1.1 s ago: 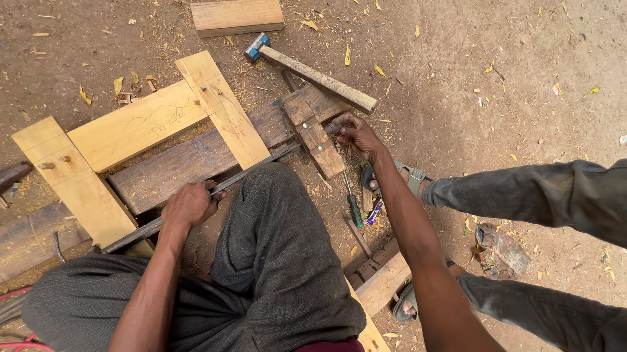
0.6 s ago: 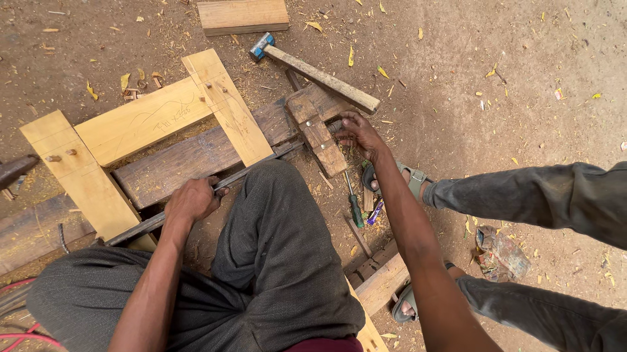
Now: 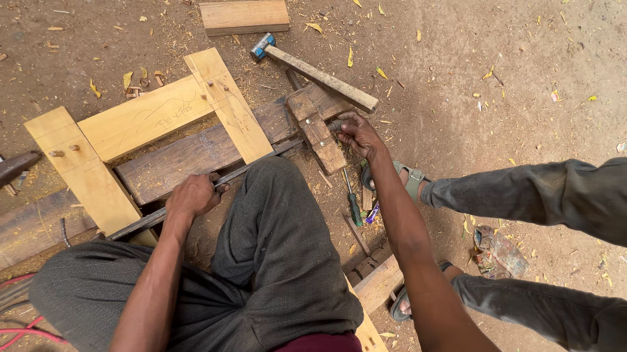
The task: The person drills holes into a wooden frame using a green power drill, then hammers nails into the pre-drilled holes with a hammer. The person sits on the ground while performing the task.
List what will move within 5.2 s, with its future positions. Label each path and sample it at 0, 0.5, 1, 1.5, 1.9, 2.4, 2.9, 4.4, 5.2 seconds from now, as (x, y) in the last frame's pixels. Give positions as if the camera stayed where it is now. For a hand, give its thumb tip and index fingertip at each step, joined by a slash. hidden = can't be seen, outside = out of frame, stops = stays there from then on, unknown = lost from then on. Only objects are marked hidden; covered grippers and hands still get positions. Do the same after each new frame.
long metal bar clamp: (227, 179) (228, 176) (224, 178) (190, 185) (205, 185) (219, 185) (217, 184) (230, 178) (182, 178)
left hand: (228, 189)/(219, 183) (228, 188)/(220, 185) (226, 192)/(219, 178) outside (183, 110)/(175, 102) (203, 103)/(204, 105) (194, 132)/(191, 135) (191, 79)/(167, 85) (227, 219)/(215, 187)
right hand: (342, 122)/(341, 117) (347, 121)/(345, 116) (296, 139)/(323, 114) (303, 134)/(328, 113) (304, 136)/(332, 110) (307, 139)/(331, 116) (307, 138)/(332, 118) (313, 131)/(338, 113) (318, 122)/(354, 95)

